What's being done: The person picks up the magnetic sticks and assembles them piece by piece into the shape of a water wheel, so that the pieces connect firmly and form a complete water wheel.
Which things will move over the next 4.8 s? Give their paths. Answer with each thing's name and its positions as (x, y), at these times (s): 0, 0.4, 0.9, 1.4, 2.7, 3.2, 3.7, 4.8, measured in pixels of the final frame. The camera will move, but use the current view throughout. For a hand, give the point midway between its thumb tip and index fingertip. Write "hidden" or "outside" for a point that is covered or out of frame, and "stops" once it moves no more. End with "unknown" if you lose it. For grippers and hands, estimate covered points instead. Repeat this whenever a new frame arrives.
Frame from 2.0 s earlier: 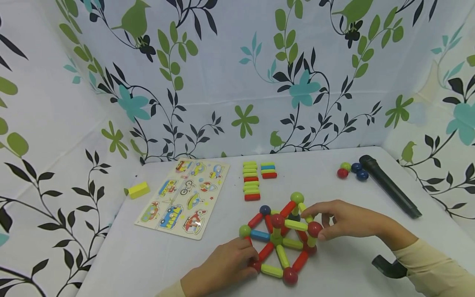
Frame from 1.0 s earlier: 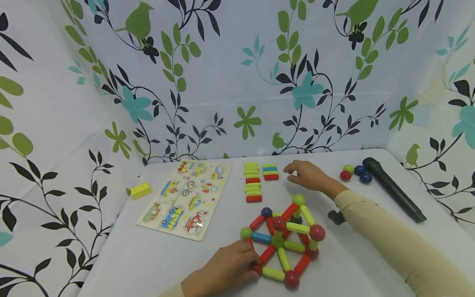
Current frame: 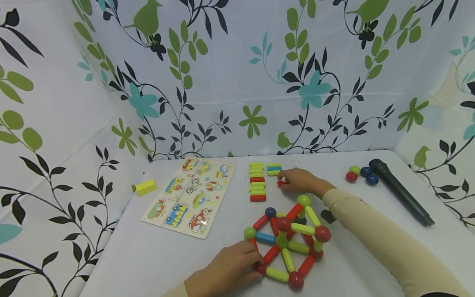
red magnetic stick: (281, 183) (281, 191) (296, 199) (284, 200) (284, 201) (288, 207) stops
yellow-green magnetic stick: (273, 173) (273, 173) (273, 173) (273, 173) (273, 173) (273, 173) (273, 173) (284, 190)
left hand: (259, 271) (259, 269) (246, 252) (242, 245) (258, 264) (268, 276) (263, 277) (259, 276)
right hand: (276, 185) (277, 195) (287, 201) (278, 201) (278, 201) (283, 179) (274, 176) (279, 192)

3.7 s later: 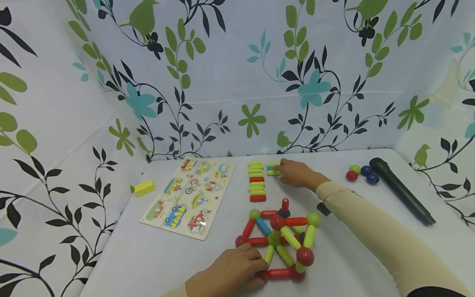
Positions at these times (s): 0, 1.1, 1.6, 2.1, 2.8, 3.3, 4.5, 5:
yellow-green magnetic stick: (273, 173) (284, 190) (283, 211) stops
red magnetic ball: (352, 176) (352, 176) (352, 176) (347, 176) (340, 177) (289, 193) stops
right hand: (273, 176) (279, 193) (279, 213) (302, 172) (331, 179) (283, 195) (285, 196) (284, 172)

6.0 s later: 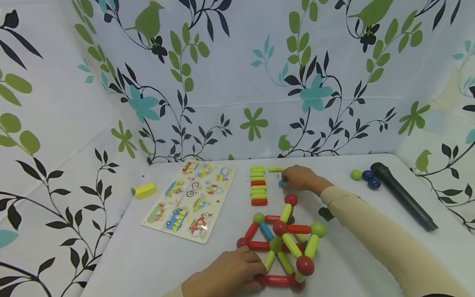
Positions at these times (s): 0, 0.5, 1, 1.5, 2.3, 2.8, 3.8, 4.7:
yellow-green magnetic stick: (286, 213) (286, 213) (286, 213) (286, 213) (286, 213) (286, 213) (299, 225) (298, 233)
red magnetic ball: (291, 200) (291, 200) (290, 198) (295, 200) (296, 200) (296, 200) (315, 219) (316, 234)
blue magnetic stick: (282, 183) (310, 206) (304, 208) (308, 213) (306, 214) (306, 214) (315, 239) (311, 252)
left hand: (261, 282) (261, 282) (261, 282) (261, 281) (261, 282) (261, 281) (244, 255) (260, 251)
right hand: (280, 185) (295, 198) (289, 199) (294, 204) (291, 205) (291, 205) (311, 219) (308, 233)

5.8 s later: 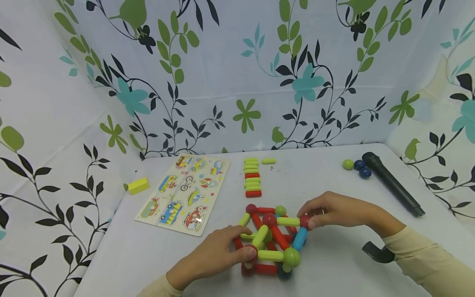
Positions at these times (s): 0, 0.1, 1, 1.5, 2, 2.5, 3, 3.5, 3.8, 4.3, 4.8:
yellow-green magnetic stick: (288, 221) (288, 220) (287, 219) (287, 227) (286, 231) stops
red magnetic ball: (306, 221) (305, 220) (305, 219) (305, 232) (305, 240) stops
blue magnetic stick: (300, 238) (299, 238) (298, 237) (294, 246) (290, 252) stops
yellow-green magnetic stick: (269, 161) (269, 161) (269, 161) (269, 161) (269, 161) (270, 166) (294, 199) (289, 213) stops
left hand: (250, 241) (250, 240) (250, 244) (243, 245) (239, 242) (235, 244) (237, 246) (237, 248) stops
right hand: (298, 221) (298, 221) (297, 219) (298, 230) (275, 164) (268, 168) (287, 199) (283, 214) (282, 202) (249, 197) (257, 201)

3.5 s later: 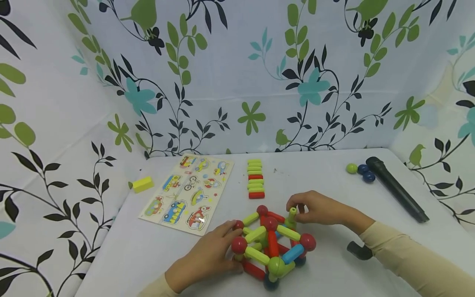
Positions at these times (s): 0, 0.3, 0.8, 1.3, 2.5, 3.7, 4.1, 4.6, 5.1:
red magnetic stick: (256, 196) (256, 196) (256, 195) (265, 197) (283, 213) stops
green magnetic ball: (352, 168) (352, 168) (352, 168) (352, 168) (352, 168) (316, 177) (297, 205) stops
right hand: (286, 216) (285, 204) (252, 198) (260, 203) (278, 216) (311, 178) (291, 205) (291, 209) (289, 205)

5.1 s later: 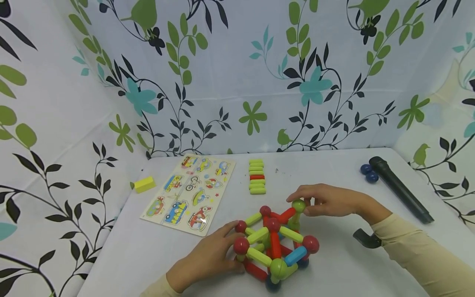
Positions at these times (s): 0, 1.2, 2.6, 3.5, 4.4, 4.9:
yellow-green magnetic stick: (292, 234) (291, 259) (285, 253) stops
red magnetic ball: (311, 243) (307, 280) (294, 277) stops
blue magnetic stick: (295, 256) (285, 282) (272, 271) stops
yellow-green magnetic stick: (296, 217) (309, 246) stops
red magnetic stick: (286, 214) (296, 238) stops
green magnetic ball: (298, 205) (315, 235) (316, 239) stops
yellow-green magnetic stick: (258, 191) (263, 194) (288, 214) (288, 214) hidden hidden
yellow-green magnetic stick: (257, 186) (257, 186) (257, 186) (264, 193) (285, 215) (283, 220)
left hand: (243, 254) (244, 250) (235, 245) (245, 236) (250, 240) (249, 240)
right hand: (291, 205) (261, 196) (274, 190) (261, 195) (281, 218) (278, 225)

